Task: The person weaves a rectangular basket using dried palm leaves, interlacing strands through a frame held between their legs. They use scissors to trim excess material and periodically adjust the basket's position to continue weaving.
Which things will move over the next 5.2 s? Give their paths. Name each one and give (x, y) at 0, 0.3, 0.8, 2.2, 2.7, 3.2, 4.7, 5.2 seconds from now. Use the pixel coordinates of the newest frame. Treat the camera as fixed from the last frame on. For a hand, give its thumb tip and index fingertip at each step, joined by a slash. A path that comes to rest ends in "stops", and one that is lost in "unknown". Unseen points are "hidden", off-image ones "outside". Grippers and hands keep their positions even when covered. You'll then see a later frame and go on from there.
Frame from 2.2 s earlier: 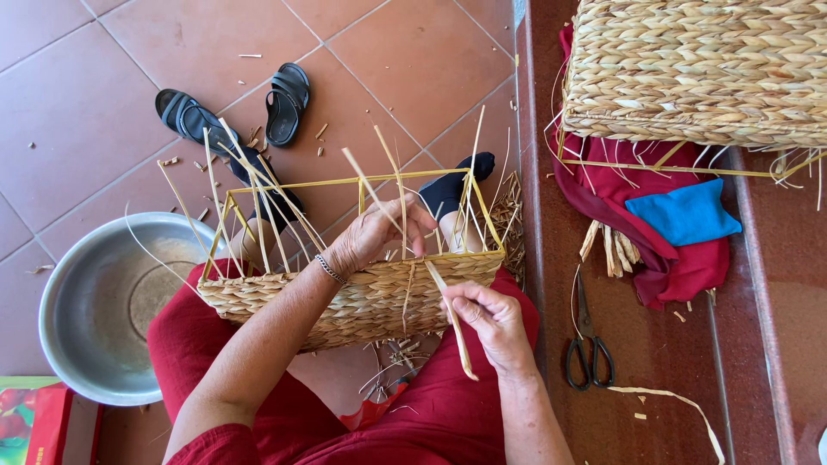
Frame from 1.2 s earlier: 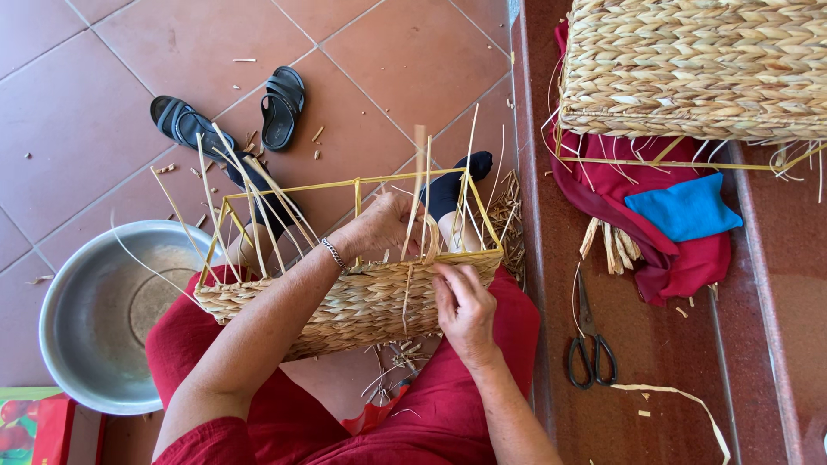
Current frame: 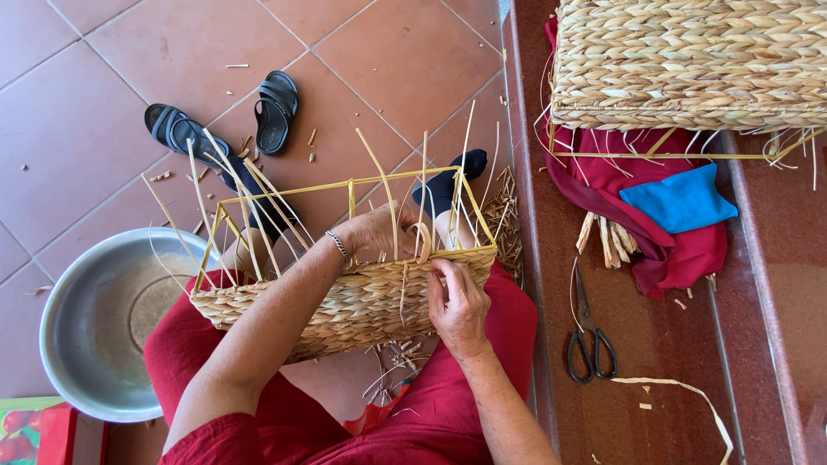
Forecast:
left hand: (422, 254)/(424, 249) (424, 254)/(427, 249) (413, 253)/(424, 255) (414, 240)/(431, 236) (426, 249)/(423, 207) (413, 236)/(415, 236) (430, 253)/(437, 246) (430, 254)/(435, 251)
right hand: (432, 274)/(437, 262) (427, 266)/(436, 263) (461, 328)/(465, 331) (475, 283)/(467, 273) (440, 247)/(450, 229) (460, 253)/(460, 254) (448, 286)/(443, 261) (441, 280)/(445, 263)

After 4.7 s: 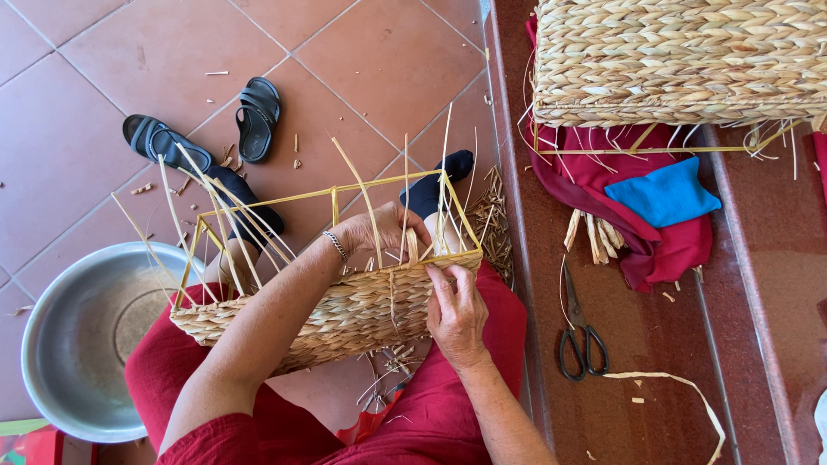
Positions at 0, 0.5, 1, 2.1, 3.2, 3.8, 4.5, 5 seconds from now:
left hand: (420, 256)/(427, 248) (420, 257)/(425, 254) (418, 256)/(429, 254) (416, 234)/(429, 230) (405, 216)/(416, 211) (432, 251)/(430, 245) (427, 256)/(439, 238) (420, 253)/(434, 243)
right hand: (439, 289)/(432, 264) (431, 283)/(434, 266) (431, 266)/(437, 274) (471, 304)/(476, 313) (441, 279)/(436, 259) (442, 285)/(437, 261) (432, 278)/(442, 265) (442, 282)/(448, 288)

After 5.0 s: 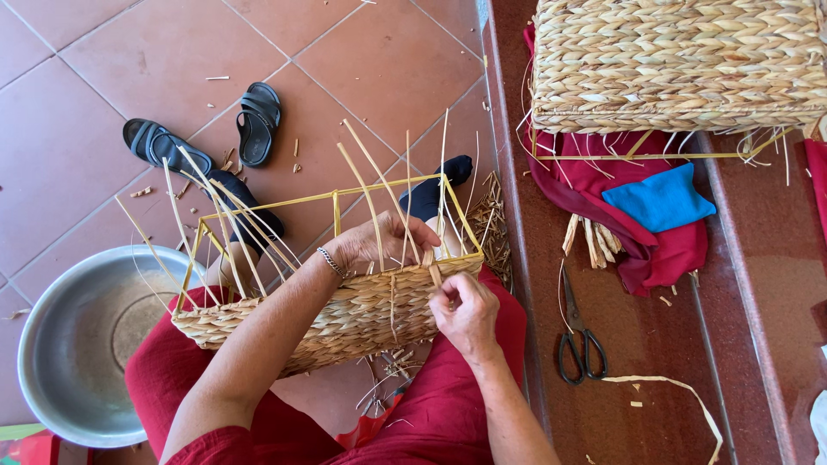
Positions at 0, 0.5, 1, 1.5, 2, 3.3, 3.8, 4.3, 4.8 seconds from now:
left hand: (420, 257)/(433, 247) (406, 231)/(416, 230) (360, 260)/(368, 250) (355, 258)/(363, 250) (357, 258)/(364, 252) (352, 246)/(359, 206) (356, 230)/(365, 204) (353, 231)/(362, 201) (341, 238)/(352, 206)
right hand: (441, 285)/(447, 291) (467, 305)/(470, 297) (488, 315)/(504, 288) (490, 313)/(504, 284) (505, 307)/(504, 291) (523, 300)/(520, 303) (525, 296)/(522, 300) (491, 288)/(487, 286) (449, 284)/(456, 286)

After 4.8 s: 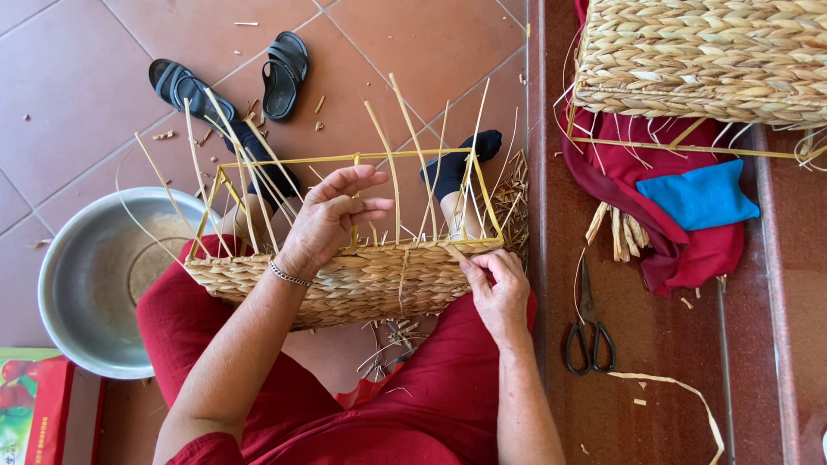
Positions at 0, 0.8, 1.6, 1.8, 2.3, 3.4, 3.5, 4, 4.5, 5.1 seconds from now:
left hand: (358, 204)/(371, 171) (435, 211)/(443, 197) (434, 224)/(444, 217) (434, 231)/(440, 223) (432, 240)/(439, 236) (447, 230)/(447, 234) (451, 228)/(450, 232) (449, 247)/(466, 230) (448, 227)/(459, 208) (442, 227)/(454, 224)
right hand: (462, 262)/(469, 265) (466, 237)/(467, 222) (458, 251)/(461, 245) (453, 262)/(454, 243) (451, 267)/(449, 248) (473, 274)/(478, 273) (477, 274)/(481, 273) (479, 259)/(479, 261) (477, 240)/(479, 234) (457, 261)/(461, 242)

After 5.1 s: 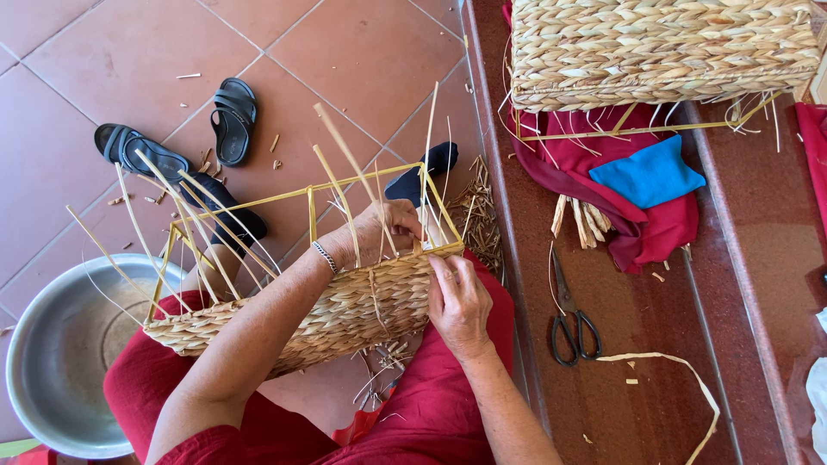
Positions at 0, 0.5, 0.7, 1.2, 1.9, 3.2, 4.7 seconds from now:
partly woven basket on yellow frame: (310, 296) (310, 296) (309, 296) (309, 296) (310, 296) (308, 298) (320, 280)
long dried palm leaf strip: (695, 373) (695, 373) (695, 373) (695, 373) (695, 373) (695, 373) (716, 411)
left hand: (414, 243)/(425, 238) (421, 246)/(430, 234) (421, 249)/(427, 246) (422, 252)/(427, 247) (419, 252)/(424, 251) (422, 240)/(422, 249) (300, 328)/(304, 320)
right hand: (434, 274)/(433, 255) (440, 281)/(434, 259) (437, 282)/(433, 258) (436, 281)/(433, 259) (424, 262)/(436, 260) (437, 273)/(445, 296) (563, 330)/(568, 341)

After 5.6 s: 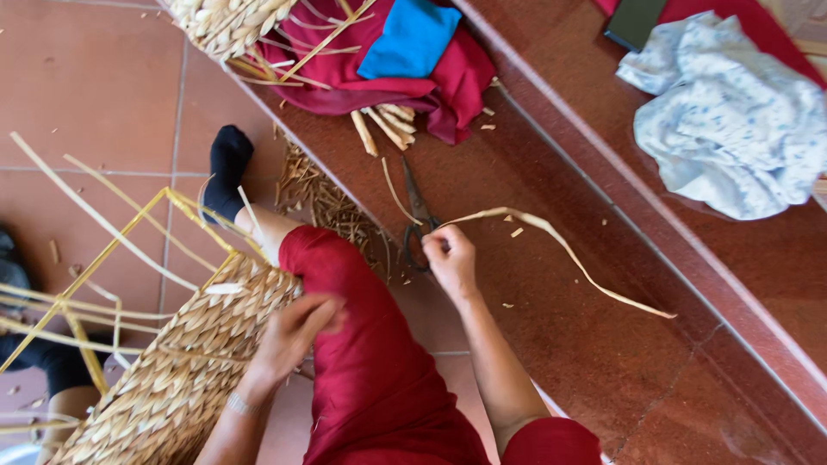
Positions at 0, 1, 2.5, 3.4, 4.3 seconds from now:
black scissors: (421, 220) (433, 214) (452, 306) (457, 258) (452, 212)
long dried palm leaf strip: (549, 230) (529, 291) (467, 252) (503, 267) (503, 267)
short palm leaf piece: hidden hidden hidden (369, 244) (369, 298)
left hand: (328, 310)/(337, 302) (436, 264)/(424, 269) (372, 247)/(372, 251) (358, 244)/(360, 248) (352, 327)/(354, 316)
right hand: (425, 236)/(429, 236) (431, 232)/(445, 205) (481, 302)/(434, 306) (461, 254)/(444, 256) (382, 271)/(366, 281)

